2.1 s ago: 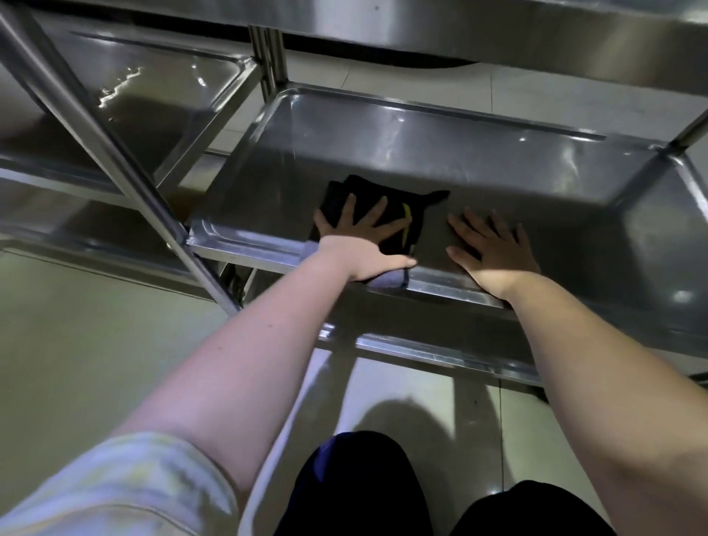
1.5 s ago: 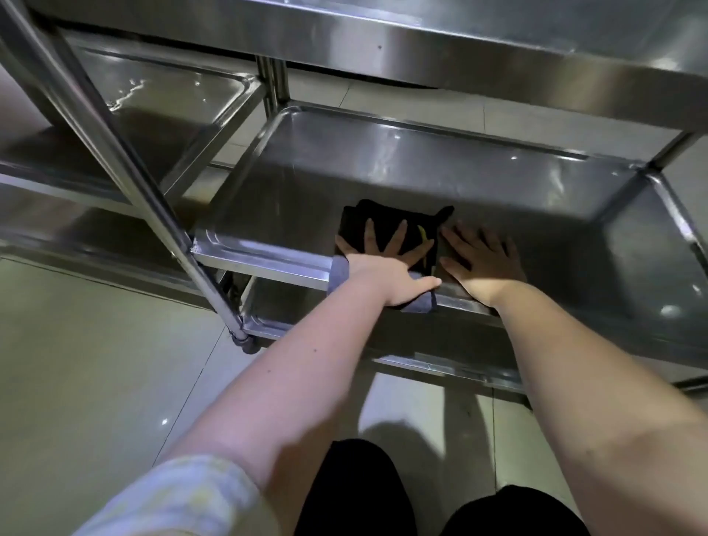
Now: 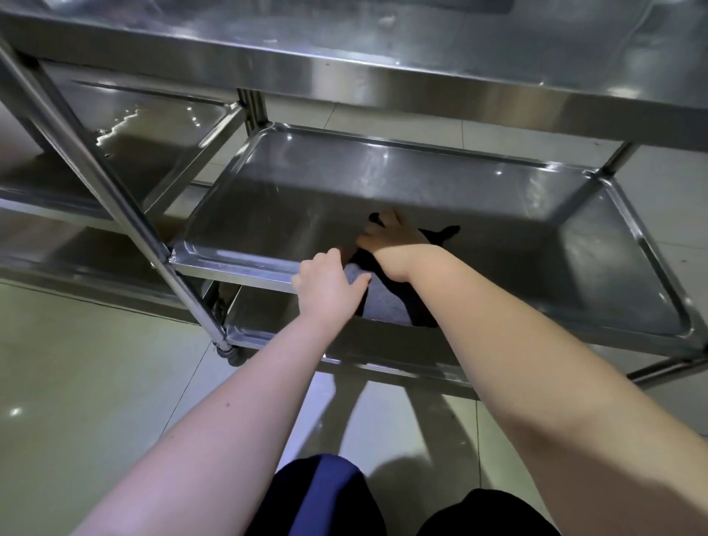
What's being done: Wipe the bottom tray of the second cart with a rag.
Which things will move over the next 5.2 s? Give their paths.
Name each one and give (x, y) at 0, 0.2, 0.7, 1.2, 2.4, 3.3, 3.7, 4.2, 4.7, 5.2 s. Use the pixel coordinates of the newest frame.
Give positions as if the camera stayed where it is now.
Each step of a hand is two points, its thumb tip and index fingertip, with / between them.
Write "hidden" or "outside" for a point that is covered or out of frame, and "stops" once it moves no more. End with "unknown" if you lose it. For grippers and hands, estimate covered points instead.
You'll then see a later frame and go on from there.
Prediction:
dark folded rag: (392, 276) (406, 285) (544, 294) (484, 438) (493, 392) (503, 348) (510, 369) (522, 318) (533, 370) (547, 375)
left hand: (368, 269)/(338, 264) (384, 269)/(359, 266) (492, 283)/(497, 266) (450, 422)/(462, 423) (444, 349)/(449, 329) (447, 350)/(451, 330) (453, 353)/(452, 329) (454, 351)/(453, 328) (452, 349)/(453, 328) (440, 348)/(444, 327)
right hand: (377, 256)/(365, 246) (407, 246)/(396, 233) (595, 295)/(572, 270) (514, 454)/(503, 441) (462, 388)/(464, 364) (477, 336)/(480, 317) (482, 355)/(488, 335) (496, 308)/(501, 293) (502, 360)/(510, 340) (518, 364)/(528, 346)

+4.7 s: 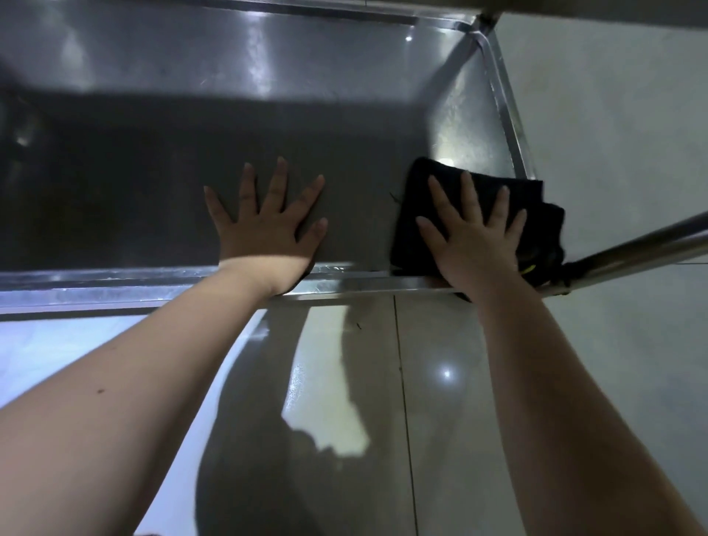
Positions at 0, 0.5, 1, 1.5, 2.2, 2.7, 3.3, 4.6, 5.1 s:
dark folded rag: (478, 224) (502, 228) (300, 231) (480, 212) (445, 158) (330, 153) (254, 223) (270, 176) (235, 134)
left hand: (322, 217)/(320, 172) (295, 218)/(300, 175) (173, 216)/(175, 172) (179, 217)/(181, 172) (179, 218)/(171, 168) (188, 223)/(168, 170) (158, 222)/(162, 169) outside outside
right hand: (420, 218)/(434, 176) (451, 220)/(467, 182) (227, 231)/(242, 184) (424, 188)/(450, 160) (396, 140)/(421, 116) (269, 147)/(279, 111) (179, 220)/(193, 173) (210, 163)/(232, 126) (181, 133)/(202, 95)

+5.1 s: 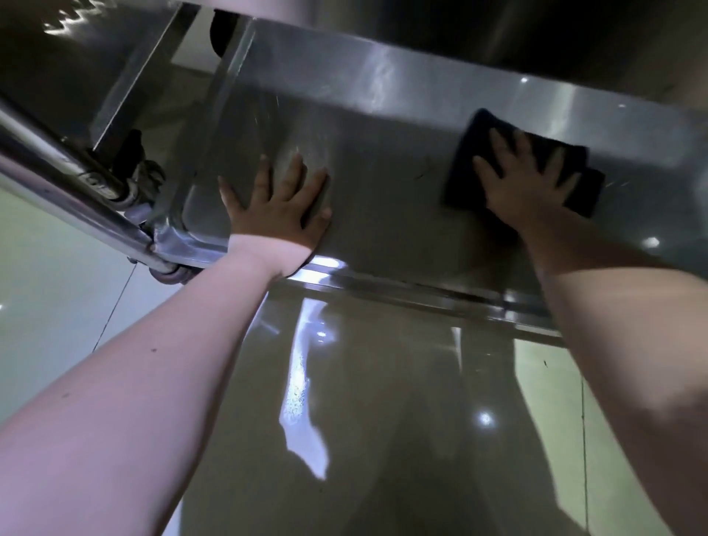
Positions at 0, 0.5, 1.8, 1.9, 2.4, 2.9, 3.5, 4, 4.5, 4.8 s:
dark folded rag: (522, 174) (432, 232) (309, 213) (245, 197) (326, 234) (255, 252) (337, 145) (244, 161) (377, 189) (419, 197)
left hand: (326, 205)/(323, 165) (312, 203)/(318, 166) (359, 230)/(349, 184) (301, 214)/(285, 170) (384, 272)/(371, 210) (326, 280)/(305, 223) (395, 169)/(381, 123) (309, 187)/(287, 137) (441, 213)/(418, 158) (476, 234)/(458, 175)
right hand: (476, 164)/(496, 134) (382, 220)/(394, 180) (420, 252)/(436, 212) (411, 256)/(430, 213) (416, 260)/(430, 220) (390, 217)/(405, 178) (388, 217)/(402, 178) (390, 218)/(404, 178) (492, 267)/(514, 222) (495, 266)/(518, 222)

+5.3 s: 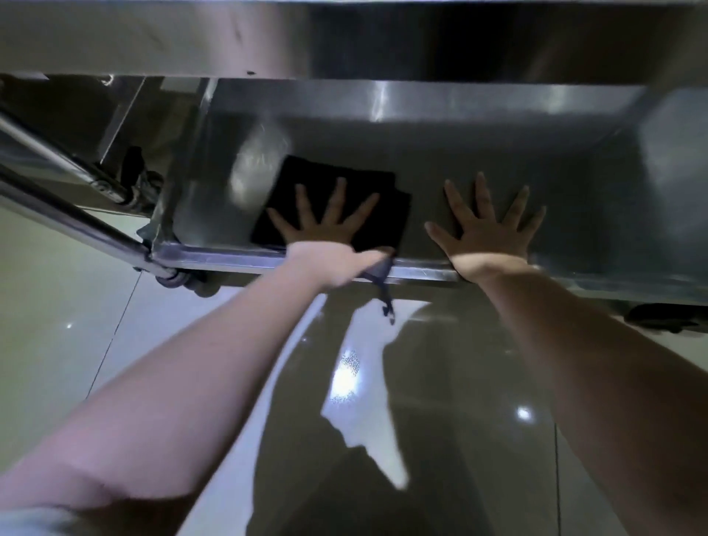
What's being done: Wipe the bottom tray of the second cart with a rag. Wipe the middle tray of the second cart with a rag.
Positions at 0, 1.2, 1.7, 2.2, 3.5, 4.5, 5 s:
dark folded rag: (332, 212) (405, 246) (396, 258) hidden hidden hidden hidden
left hand: (389, 248)/(373, 193) (376, 206)/(382, 168) (332, 241)/(341, 231) unknown
right hand: (429, 226)/(450, 182) (425, 227)/(440, 197) (436, 258)/(438, 242) unknown

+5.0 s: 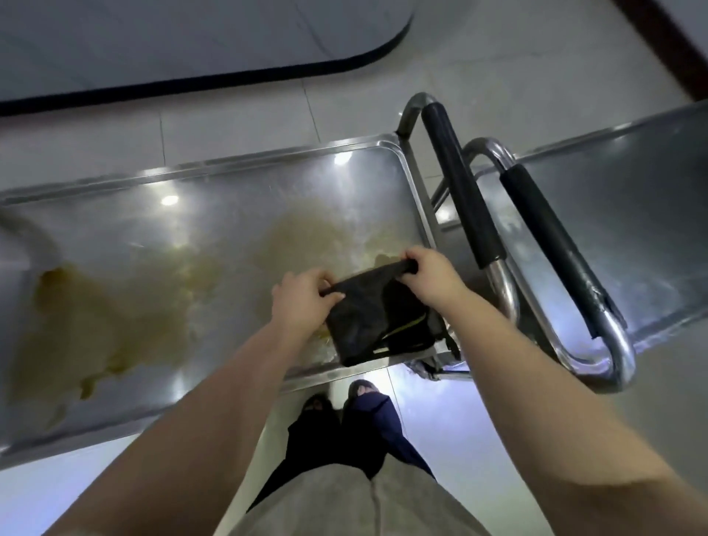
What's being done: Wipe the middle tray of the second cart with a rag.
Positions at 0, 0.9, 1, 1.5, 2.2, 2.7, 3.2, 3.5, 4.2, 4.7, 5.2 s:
dark folded rag: (378, 312) (379, 309) (384, 306) (393, 289) (373, 222) (377, 291) (332, 175) (377, 296) (370, 156) (312, 176) (330, 211)
left hand: (343, 292)/(337, 287) (342, 294)/(340, 273) (321, 294)/(316, 273) (288, 269)/(283, 242) (297, 249)/(292, 223) (293, 249)/(287, 223) (292, 248)/(275, 223) (288, 250)/(277, 224) (286, 243)/(265, 217) stops
right hand: (398, 276)/(397, 269) (385, 287)/(388, 261) (350, 308)/(351, 272) (360, 289)/(363, 255) (344, 229)/(345, 200) (347, 311)/(340, 278) (306, 189)/(305, 163) (353, 323)/(339, 292) (343, 162)/(344, 137) (287, 188)/(284, 160) (299, 226)/(299, 195)

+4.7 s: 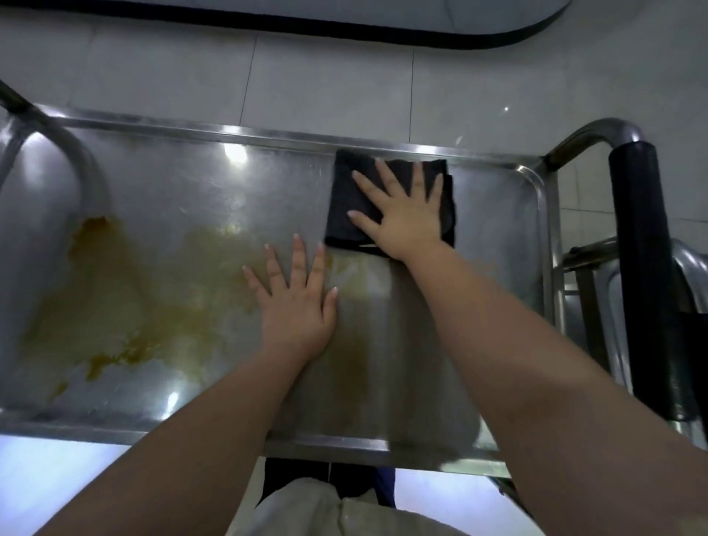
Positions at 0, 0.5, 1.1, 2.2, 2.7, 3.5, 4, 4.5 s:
dark folded rag: (391, 206) (398, 263) (404, 261) (482, 364) (487, 375) (500, 403) (367, 386) (383, 394)
left hand: (333, 286)/(313, 244) (328, 289)/(315, 243) (290, 288)/(293, 250) (297, 289)/(297, 251) stops
right hand: (354, 214)/(362, 173) (353, 272)/(365, 228) (359, 255)/(385, 217) (441, 348)/(477, 311) (447, 371)/(474, 327) (452, 412)/(471, 357) (324, 399)/(342, 342) (335, 409)/(350, 352)

